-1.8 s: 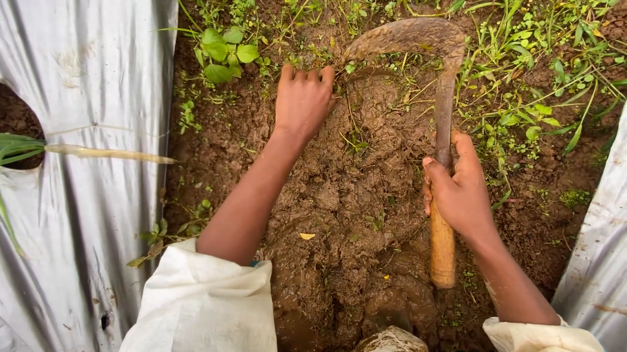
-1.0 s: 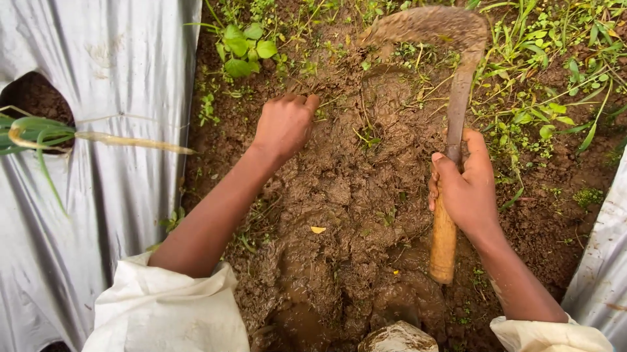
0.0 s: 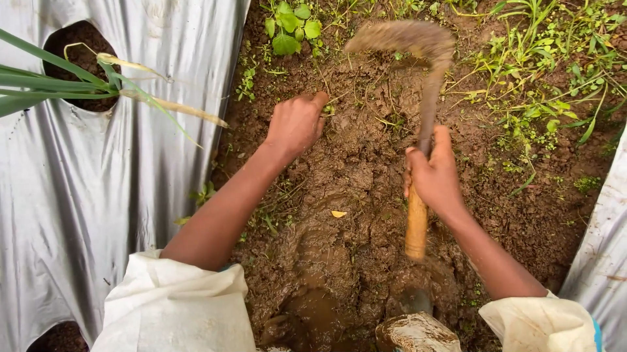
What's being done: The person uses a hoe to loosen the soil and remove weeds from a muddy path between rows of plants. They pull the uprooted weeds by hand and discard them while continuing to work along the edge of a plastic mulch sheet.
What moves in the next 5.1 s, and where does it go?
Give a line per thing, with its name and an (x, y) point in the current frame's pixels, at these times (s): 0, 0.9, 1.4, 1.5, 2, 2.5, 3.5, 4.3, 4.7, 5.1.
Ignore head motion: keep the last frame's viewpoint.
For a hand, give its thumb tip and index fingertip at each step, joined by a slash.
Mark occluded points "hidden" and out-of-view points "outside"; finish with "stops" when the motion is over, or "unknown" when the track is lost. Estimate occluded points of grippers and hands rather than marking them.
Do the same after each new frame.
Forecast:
curved sickle hoe with wooden handle: (428, 115) (460, 189) (435, 202) (434, 207) (486, 215) (536, 177) (488, 173) (405, 203) (454, 215) (581, 224)
small bunch of thin weeds: (328, 107) (262, 165) (210, 199) stops
left hand: (314, 116)/(319, 114) (248, 185)/(250, 172) (262, 207)/(259, 180) (268, 222)/(261, 188) (308, 202)/(301, 181) (360, 147)/(363, 124) (305, 165)/(312, 165) (250, 187)/(265, 173) (305, 196)/(305, 194) (343, 216)/(336, 212)
right hand: (414, 153)/(414, 133) (449, 217)/(452, 194) (428, 231)/(429, 216) (428, 234)/(428, 220) (470, 233)/(477, 228) (517, 202)/(521, 184) (469, 200)/(478, 188) (404, 232)/(404, 213) (444, 245)/(451, 229) (542, 249)/(554, 230)

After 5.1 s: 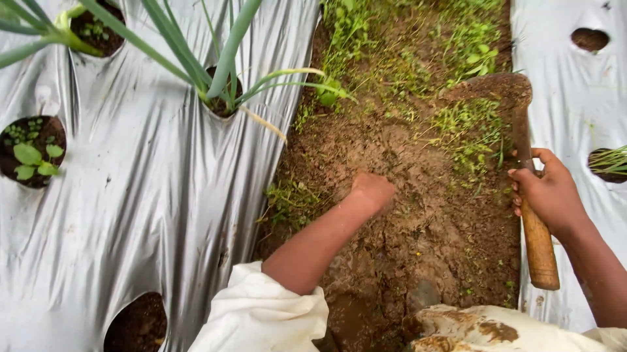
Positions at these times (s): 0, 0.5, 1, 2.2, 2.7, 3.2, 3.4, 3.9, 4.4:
curved sickle hoe with wooden handle: (524, 152) (516, 141) (434, 105) (402, 97) (397, 104) (388, 120) (395, 115) (401, 103) (393, 111)
broad-leaved green weed: (332, 92) (332, 92) (332, 92) (324, 92) (326, 98) (329, 98) (330, 98) (331, 98) (329, 110)
left hand: (379, 202)/(371, 202) (394, 203)/(393, 191) (358, 156)/(355, 150) (318, 96)/(318, 94) (321, 100)/(321, 97) (325, 100)/(325, 97) (326, 101)/(328, 97) (328, 103)/(329, 100) (326, 116)/(328, 113)
right hand: (512, 171)/(514, 160) (505, 157)/(503, 145) (432, 118)/(428, 111) (397, 116)/(396, 109) (396, 125)/(394, 115) (394, 136)/(388, 129) (400, 131)/(394, 122) (402, 123)/(399, 114) (398, 127)/(391, 117)

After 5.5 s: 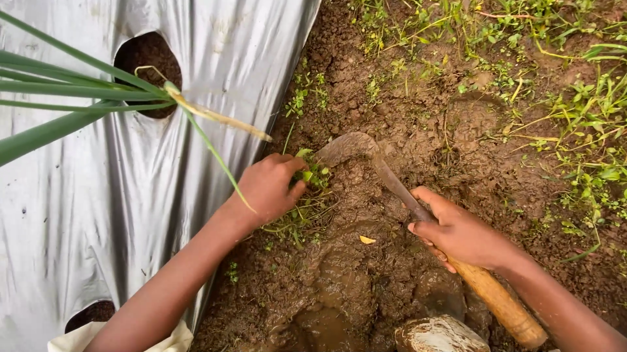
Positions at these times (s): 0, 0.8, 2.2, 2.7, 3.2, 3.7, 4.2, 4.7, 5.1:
curved sickle hoe with wooden handle: (409, 202) (405, 207) (455, 152) (460, 157) (461, 159) (460, 158) (464, 152) (463, 155) (462, 157)
broad-leaved green weed: (312, 170) (317, 144) (302, 163) stops
left hand: (302, 185)/(305, 168) (327, 202)/(319, 172) (323, 85)/(317, 80) (315, 87)/(313, 101) (336, 117)/(336, 118) (318, 100)/(329, 91) (329, 93)/(329, 98) (299, 177)/(302, 187) (292, 136)/(297, 121)
right hand: (428, 215)/(418, 190) (418, 228)/(412, 195) (448, 176)/(446, 153) (458, 181)/(452, 156) (459, 179)/(452, 155) (458, 180)/(451, 156) (464, 179)/(458, 154) (457, 177)/(452, 155) (456, 180)/(452, 160)

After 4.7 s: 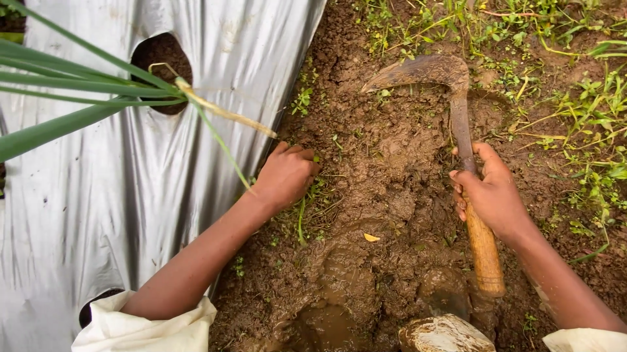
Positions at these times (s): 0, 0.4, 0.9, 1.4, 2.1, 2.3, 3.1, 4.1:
left hand: (303, 173)/(305, 184) (296, 133)/(301, 118) (316, 101)/(295, 97) (314, 120)/(304, 115) (306, 100)/(309, 82) (311, 75)/(307, 67) (316, 172)/(334, 172) (319, 106)/(310, 112)

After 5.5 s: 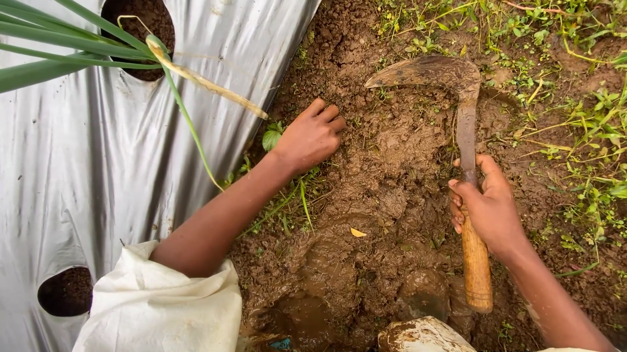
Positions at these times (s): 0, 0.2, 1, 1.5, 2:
curved sickle hoe with wooden handle: (467, 156) (468, 158) (397, 175) (379, 240) (378, 280)
left hand: (329, 156)/(321, 149) (326, 148)/(321, 134) (297, 177)/(295, 162) (300, 211)/(299, 183) (252, 178)/(259, 159)
right hand: (455, 181)/(454, 172) (457, 183)/(455, 174) (397, 197)/(388, 173) (384, 266)/(375, 236) (375, 331)/(395, 250)

